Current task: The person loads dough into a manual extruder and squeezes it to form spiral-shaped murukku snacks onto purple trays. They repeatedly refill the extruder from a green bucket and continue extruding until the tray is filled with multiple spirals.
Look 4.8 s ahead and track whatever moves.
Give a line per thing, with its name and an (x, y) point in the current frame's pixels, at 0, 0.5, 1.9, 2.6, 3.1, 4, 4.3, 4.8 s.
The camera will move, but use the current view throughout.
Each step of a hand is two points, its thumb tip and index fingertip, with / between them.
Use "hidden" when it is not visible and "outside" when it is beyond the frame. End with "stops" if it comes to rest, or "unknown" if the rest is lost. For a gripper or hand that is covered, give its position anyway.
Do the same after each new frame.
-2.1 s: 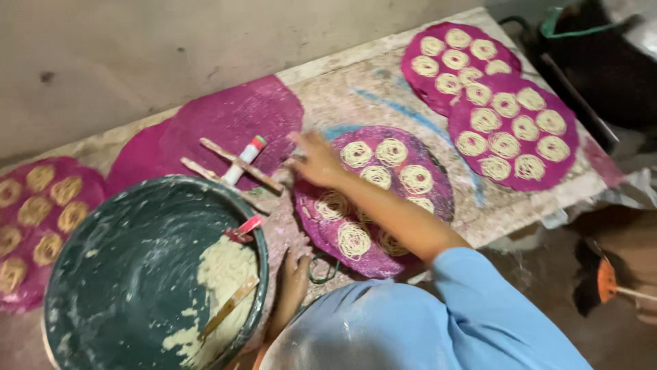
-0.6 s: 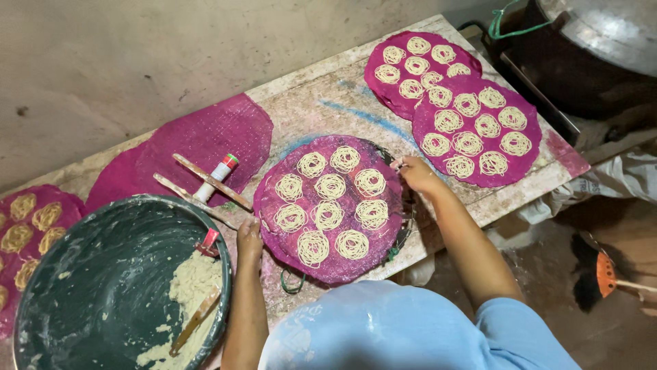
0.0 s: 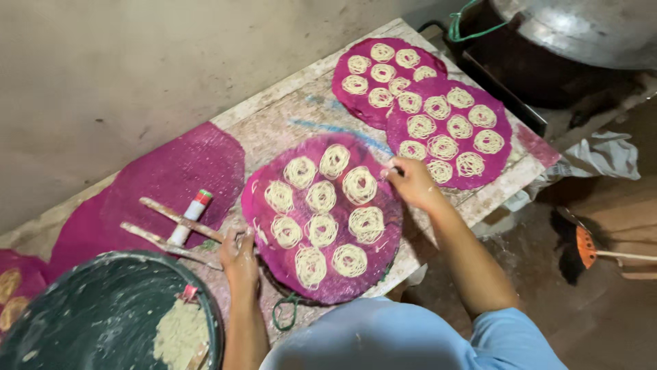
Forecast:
wooden hand-press dough extruder: (185, 228) (185, 228) (184, 188) (468, 161) (477, 168) (349, 254) (337, 228) (324, 224)
purple mesh mat full of dough spirals: (322, 216) (464, 164) (444, 163) stops
round purple mesh mat: (177, 185) (177, 185) (177, 185) (172, 187) (310, 213) (306, 225) stops
left hand: (250, 233)/(251, 229) (392, 138)/(389, 134) (232, 243)/(210, 228) (227, 180)/(219, 172) (359, 249)/(359, 240) (231, 248)/(263, 199) (235, 231)/(245, 218) (226, 222)/(237, 216)
right hand: (383, 173)/(385, 170) (540, 131)/(543, 132) (189, 226)/(196, 176) (480, 227)/(461, 184) (502, 236)/(458, 191) (392, 243)/(380, 271) (376, 213)/(391, 242) (357, 221)/(383, 243)

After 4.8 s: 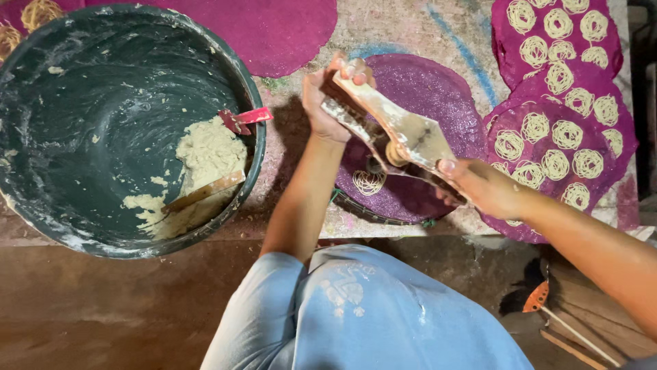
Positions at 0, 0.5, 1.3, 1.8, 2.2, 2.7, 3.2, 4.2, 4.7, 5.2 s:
wooden hand-press dough extruder: (402, 144) (409, 137) (444, 124) (395, 162) (376, 146) (381, 135) (384, 117) (375, 93) (379, 79) (382, 56)
round purple mesh mat: (411, 134) (411, 134) (393, 143) (401, 147) stops
left hand: (321, 72)/(335, 74) (324, 64)/(350, 59) (327, 147)/(314, 121) (297, 90)/(343, 89) (290, 88)/(313, 95) (293, 81)/(314, 87) (322, 104)/(342, 113) (290, 34)/(312, 46) (295, 22)/(316, 35) (328, 53)/(354, 64)
right hand: (447, 163)/(444, 198) (453, 154)/(446, 183) (491, 151)/(457, 170) (441, 169)/(425, 204) (418, 158)/(424, 189) (421, 148)/(428, 173) (418, 137)/(411, 148) (409, 102)/(408, 114) (415, 91)/(420, 103) (412, 70)/(415, 94)

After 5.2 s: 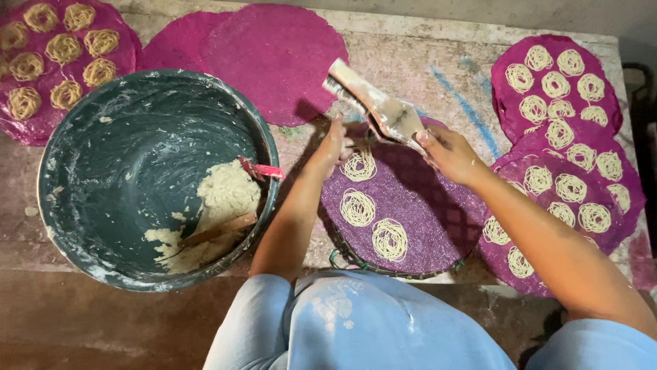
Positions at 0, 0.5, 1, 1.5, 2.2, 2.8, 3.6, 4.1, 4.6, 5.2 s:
wooden hand-press dough extruder: (388, 117) (408, 168) (419, 167) (427, 161) (459, 143) (252, 297) (136, 224) (89, 234) (93, 236) (85, 202)
flat wooden dough spatula: (218, 230) (218, 230) (218, 230) (218, 230) (218, 230) hidden hidden hidden (224, 225) (112, 189)
left hand: (340, 110)/(364, 119) (336, 115)/(361, 123) (347, 111)/(367, 131) (361, 105)/(383, 119) (394, 172)/(399, 142) (265, 296)/(282, 271) (124, 253)/(157, 236) (108, 222)/(82, 199) (118, 215)/(90, 193) (121, 205)/(84, 166)
right hand: (415, 131)/(418, 150) (445, 180)/(449, 208) (450, 184)/(455, 188) (465, 179)/(465, 186) (486, 165)/(478, 182) (311, 306)/(315, 248) (194, 141)/(160, 134) (245, 188)/(241, 183) (249, 229)/(241, 227) (156, 190)/(167, 174)

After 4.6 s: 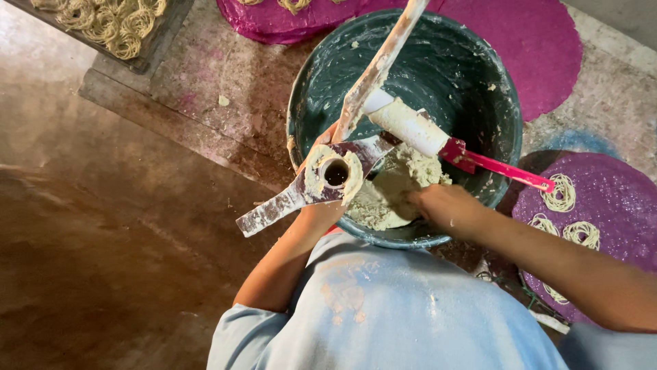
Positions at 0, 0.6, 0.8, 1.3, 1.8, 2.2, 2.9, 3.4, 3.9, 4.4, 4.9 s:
wooden hand-press dough extruder: (335, 166) (369, 139) (379, 136) (353, 92) (356, 83) (363, 106) (363, 128) (349, 108) (358, 86) (501, 181) (632, 329)
flat wooden dough spatula: (411, 197) (468, 152) (424, 151) (404, 133) (396, 139) (434, 128) (417, 147) (392, 95) (399, 120) (400, 156) (401, 188)
left hand: (365, 157)/(352, 126) (391, 154)/(401, 107) (394, 157)/(405, 117) (363, 101)/(345, 51) (364, 87)/(359, 43) (374, 109)/(374, 61) (353, 107)/(371, 94) (370, 112)/(363, 68) (366, 100)/(353, 39) (452, 211)/(471, 183) (585, 327)/(607, 307)
right hand: (426, 210)/(412, 203) (488, 167)/(472, 149) (455, 162)/(447, 150) (423, 164)/(418, 126) (413, 165)/(413, 137) (469, 150)/(449, 125) (486, 166)/(483, 158) (443, 137)/(427, 118) (427, 159)/(419, 133) (653, 233)/outside outside

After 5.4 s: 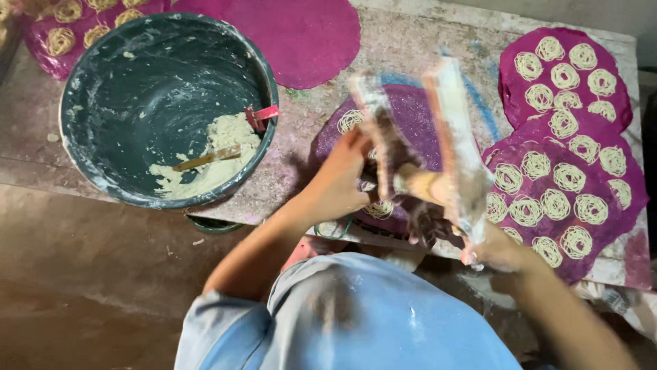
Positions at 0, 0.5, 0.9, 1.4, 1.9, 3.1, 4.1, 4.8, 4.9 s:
wooden hand-press dough extruder: (426, 183) (479, 189) (398, 192) (407, 181) (404, 175) (424, 174) (427, 155) (447, 152) (450, 150)
left hand: (371, 192)/(371, 146) (315, 157)/(314, 127) (331, 100)/(375, 95) (339, 121)/(366, 95) (339, 106)/(353, 103) (347, 189)/(352, 169) (376, 79)/(388, 86) (396, 130)/(413, 148) (395, 135)/(405, 141)
right hand: (474, 256)/(421, 213) (472, 262)/(470, 228) (463, 233)/(417, 234) (461, 196)/(427, 215) (450, 200)/(442, 229) (477, 205)/(439, 220) (466, 181)/(454, 217) (485, 178)/(466, 203) (485, 177)/(468, 205)

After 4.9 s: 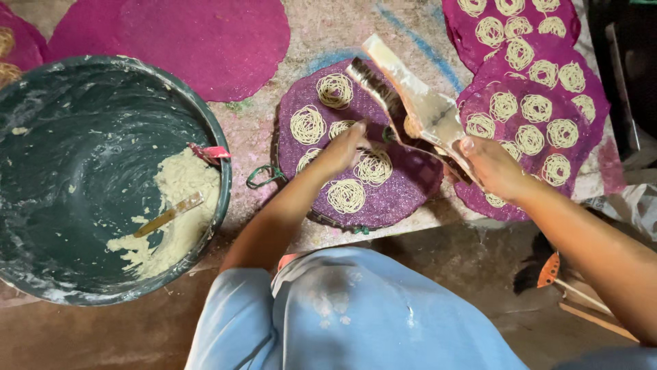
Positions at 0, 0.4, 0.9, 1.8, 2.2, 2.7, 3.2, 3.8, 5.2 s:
wooden hand-press dough extruder: (421, 119) (421, 182) (427, 189) (435, 171) (452, 169) (436, 150) (445, 143) (450, 122) (420, 86)
left hand: (361, 118)/(371, 119) (325, 110)/(371, 95) (345, 113)/(363, 132) (388, 144)/(395, 162) (389, 149)/(393, 130) (363, 74)/(383, 96) (367, 73)/(386, 92) (403, 113)/(410, 126) (359, 26)/(362, 47)
right hand: (465, 141)/(453, 169) (482, 191)/(461, 225) (473, 208)/(472, 241) (482, 192)/(473, 218) (504, 195)/(480, 227) (479, 169)/(481, 200) (483, 158)/(483, 187) (493, 145)/(484, 164) (460, 98)/(464, 117)

